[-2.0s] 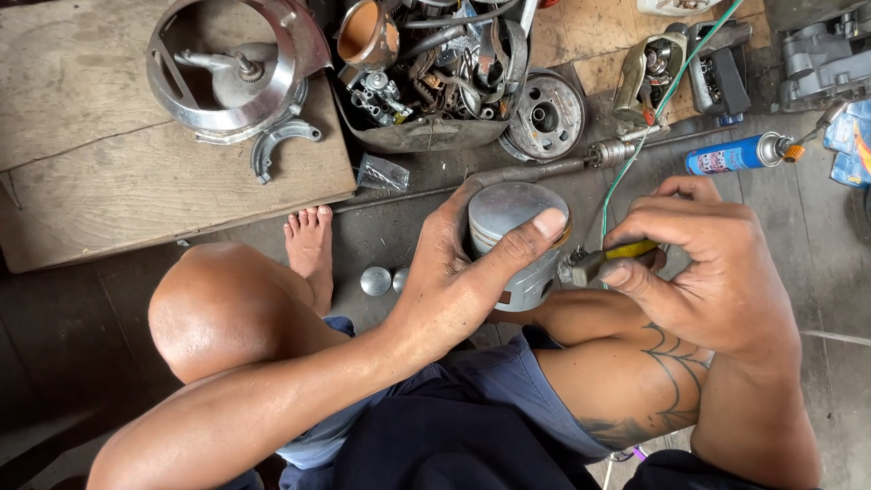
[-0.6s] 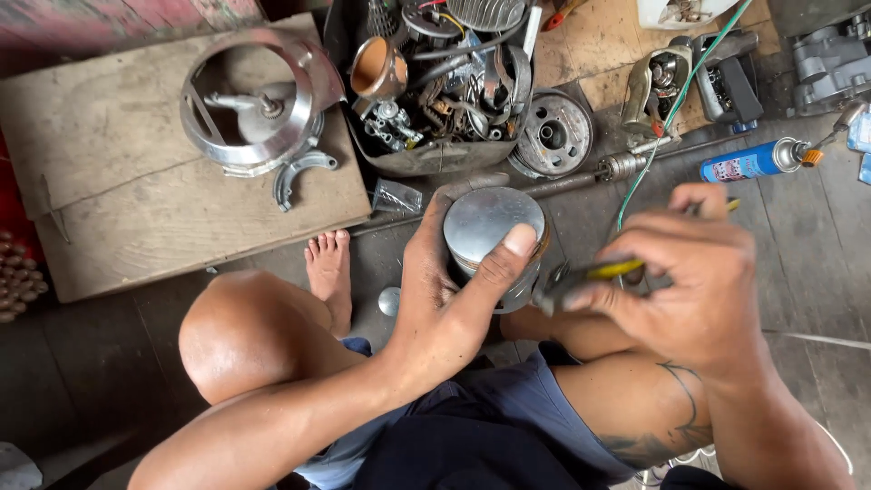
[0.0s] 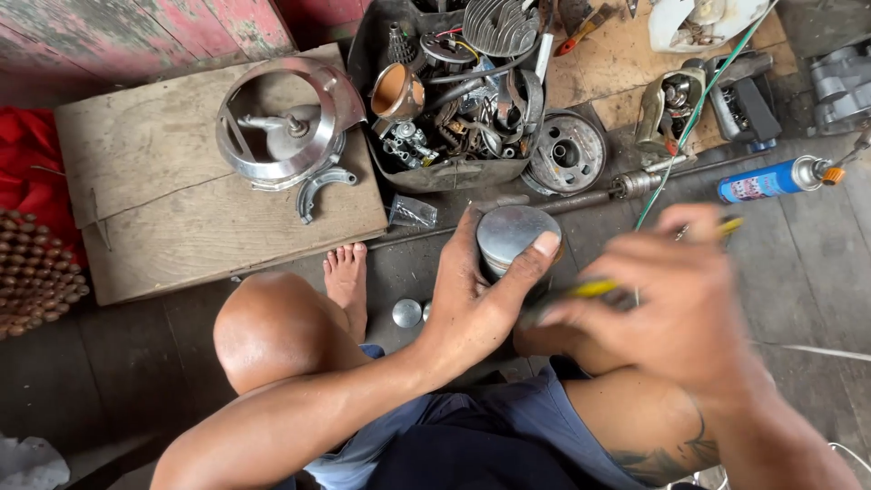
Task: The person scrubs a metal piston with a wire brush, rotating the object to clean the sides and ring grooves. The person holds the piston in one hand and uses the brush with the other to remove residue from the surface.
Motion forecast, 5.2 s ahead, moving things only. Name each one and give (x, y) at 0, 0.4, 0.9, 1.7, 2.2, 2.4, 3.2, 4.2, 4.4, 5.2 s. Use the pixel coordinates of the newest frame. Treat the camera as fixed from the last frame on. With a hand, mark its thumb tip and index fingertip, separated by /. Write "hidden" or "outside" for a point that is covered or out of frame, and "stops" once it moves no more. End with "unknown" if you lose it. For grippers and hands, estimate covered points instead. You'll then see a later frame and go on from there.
yellow-handled wire brush: (626, 276) (606, 289) (612, 285) (648, 267) (651, 267) (620, 287) (646, 282) (643, 286) (643, 286) (627, 302)
left hand: (548, 237)/(534, 219) (545, 238)/(531, 230) (544, 239)/(534, 236) (547, 242)/(537, 242) (543, 239)/(541, 235) (540, 240)/(537, 235) (542, 236)/(538, 227) (531, 233)/(532, 238) (529, 234)/(531, 240) (535, 240)/(524, 251)
right hand: (544, 309)/(595, 289) (518, 329)/(574, 311) (525, 331)/(574, 313) (554, 293)/(604, 285) (558, 289)/(614, 281) (531, 331)/(580, 314) (539, 319)/(603, 301) (544, 325)/(605, 304) (546, 327)/(603, 301) (531, 353)/(574, 324)

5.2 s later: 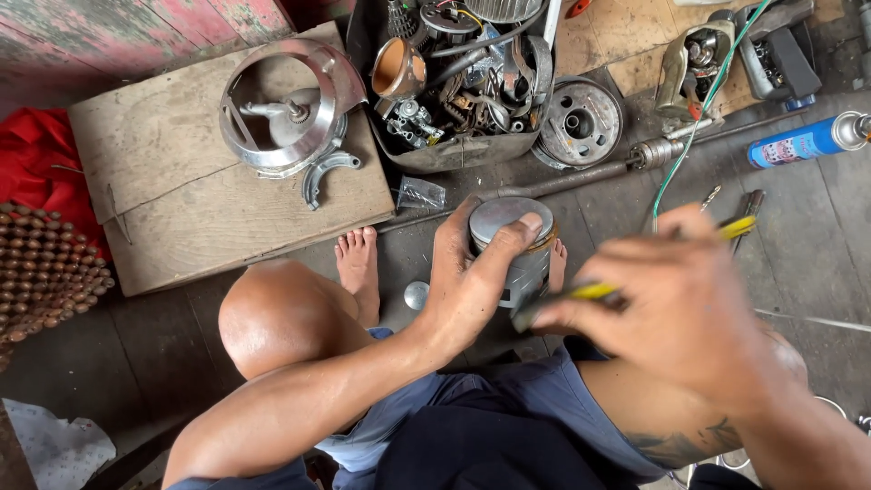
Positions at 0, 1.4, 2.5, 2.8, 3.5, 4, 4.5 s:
silver metal piston: (513, 248) (512, 246) (497, 240) (497, 242) (496, 241) (493, 240) (485, 237)
yellow-handled wire brush: (630, 278) (649, 260) (645, 246) (628, 265) (631, 260) (648, 244) (637, 257)
left hand: (529, 217)/(520, 229) (553, 214)/(543, 216) (539, 210)/(520, 194) (542, 213)/(519, 195) (534, 204)/(522, 202) (537, 206)/(522, 197) (526, 205)/(503, 187)
right hand: (529, 334)/(575, 302) (565, 288)/(616, 290) (553, 282)/(588, 272) (541, 309)/(585, 290) (546, 296)/(580, 284) (573, 278)/(610, 272) (559, 288)/(591, 282)

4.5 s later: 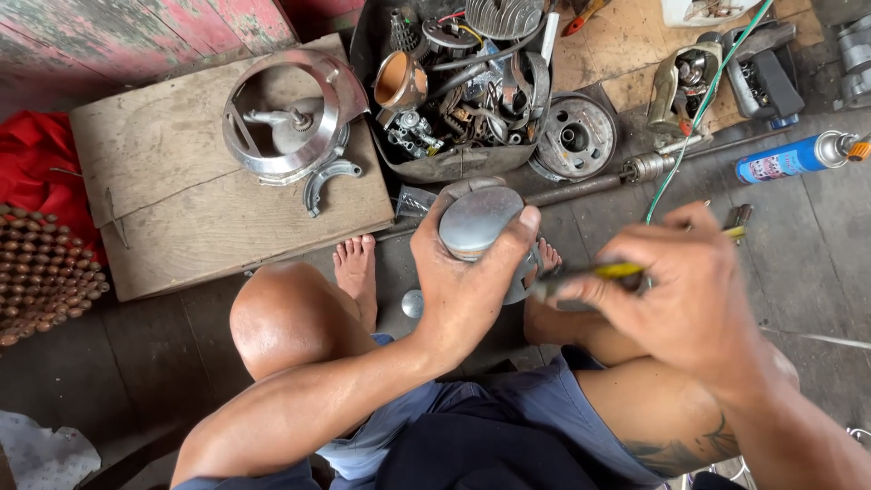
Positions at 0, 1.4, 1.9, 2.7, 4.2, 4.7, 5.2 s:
silver metal piston: (490, 242) (489, 243) (504, 248) (499, 249) (503, 232) (482, 223) (493, 229)
yellow-handled wire brush: (636, 264) (650, 258) (651, 266) (681, 258) (661, 261) (613, 294) (634, 273)
left hand: (530, 212)/(507, 194) (545, 235)/(501, 196) (553, 217)/(537, 220) (542, 207)/(538, 226) (566, 219)/(531, 206) (554, 224)/(493, 189) (529, 181)/(522, 190)
right hand: (560, 293)/(591, 288) (563, 281)/(617, 282) (550, 298)/(614, 288) (557, 269)/(626, 273) (594, 275)/(645, 286) (528, 313)/(602, 311) (556, 291)/(599, 287)

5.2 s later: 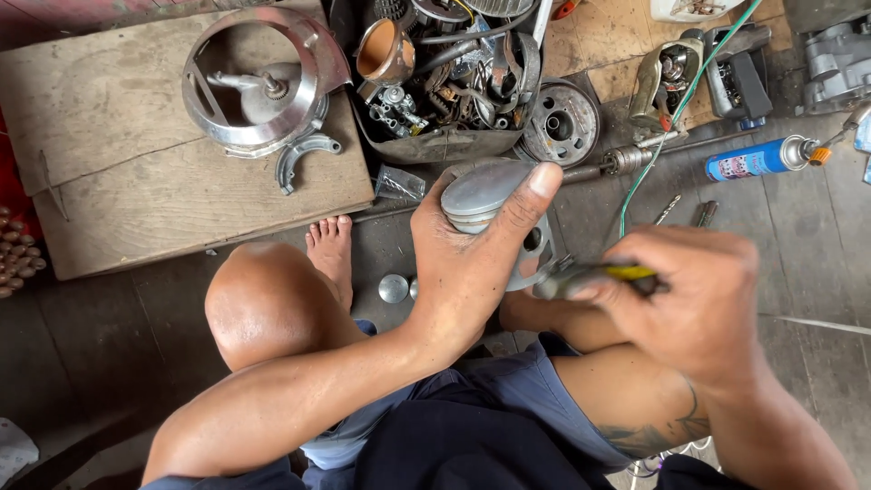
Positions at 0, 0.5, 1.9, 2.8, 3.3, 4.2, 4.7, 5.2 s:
yellow-handled wire brush: (640, 272) (649, 274) (626, 268) (672, 230) (676, 258) (658, 261) (657, 269) (650, 258)
left hand: (546, 172)/(531, 180) (555, 176)/(526, 176) (516, 186)/(486, 168) (549, 206)/(519, 166) (532, 177)/(531, 176) (532, 192)/(529, 192) (533, 201)/(518, 159) (533, 181)/(504, 159)
right hand: (559, 287)/(601, 284) (560, 286)/(606, 286) (547, 266)/(612, 289) (609, 210)/(687, 259) (620, 261)/(664, 285) (589, 261)/(652, 288) (603, 276)/(629, 291) (604, 253)/(632, 283)

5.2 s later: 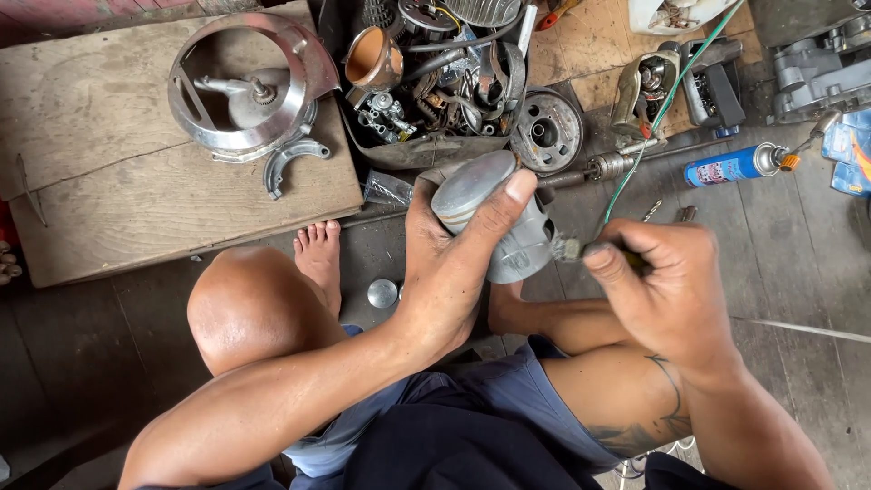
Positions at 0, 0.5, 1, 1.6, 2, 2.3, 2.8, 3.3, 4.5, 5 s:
silver metal piston: (494, 216) (491, 217) (485, 213) (490, 210) (495, 215) (495, 226) (496, 225) (496, 226) (498, 228) (527, 241)
yellow-handled wire brush: (630, 257) (636, 265) (626, 271) (604, 288) (609, 281) (592, 292) (611, 283) (636, 265) (612, 290) (651, 263)
left hand: (518, 183)/(490, 162) (516, 195)/(468, 173) (506, 186)/(469, 163) (506, 178)/(469, 174) (518, 190)/(475, 180) (521, 195)/(486, 199) (514, 194)/(476, 190) (516, 192)/(479, 193) (517, 195)/(482, 191) (550, 204)/(550, 189)
right hand: (587, 253)/(614, 282) (564, 267)/(618, 289) (558, 275)/(602, 290) (521, 291)/(594, 306) (520, 282)/(594, 295) (502, 303)/(556, 301) (521, 290)/(580, 298) (550, 272)/(602, 280) (521, 295)/(593, 298) (596, 265)/(642, 287)

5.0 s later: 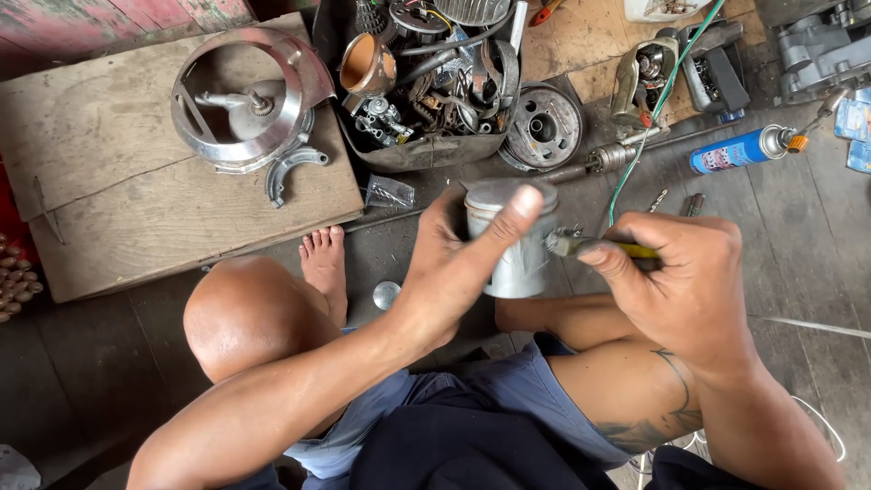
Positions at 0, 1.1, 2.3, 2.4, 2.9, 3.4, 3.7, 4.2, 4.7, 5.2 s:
silver metal piston: (512, 235) (509, 261) (505, 262) (499, 255) (499, 257) (505, 265) (505, 264) (502, 253) stops
yellow-handled wire brush: (640, 252) (609, 291) (621, 278) (636, 250) (634, 254) (629, 259) (634, 250) (630, 256) (632, 254) (621, 271)
left hand: (529, 197)/(535, 182) (498, 186)/(510, 199) (496, 201)/(537, 232) (482, 195)/(495, 241) (479, 201)/(502, 240) (476, 200)/(518, 251) (480, 202)/(498, 258) (486, 198)/(507, 236) (481, 194)/(493, 240) (474, 195)/(482, 244)
right hand: (582, 255)/(633, 276) (515, 308)/(595, 305) (548, 295)/(589, 295) (571, 254)/(624, 270) (570, 262)/(623, 275) (574, 270)/(596, 282) (580, 255)/(617, 272) (564, 262)/(615, 272) (572, 261)/(620, 272) (573, 290)/(589, 286)

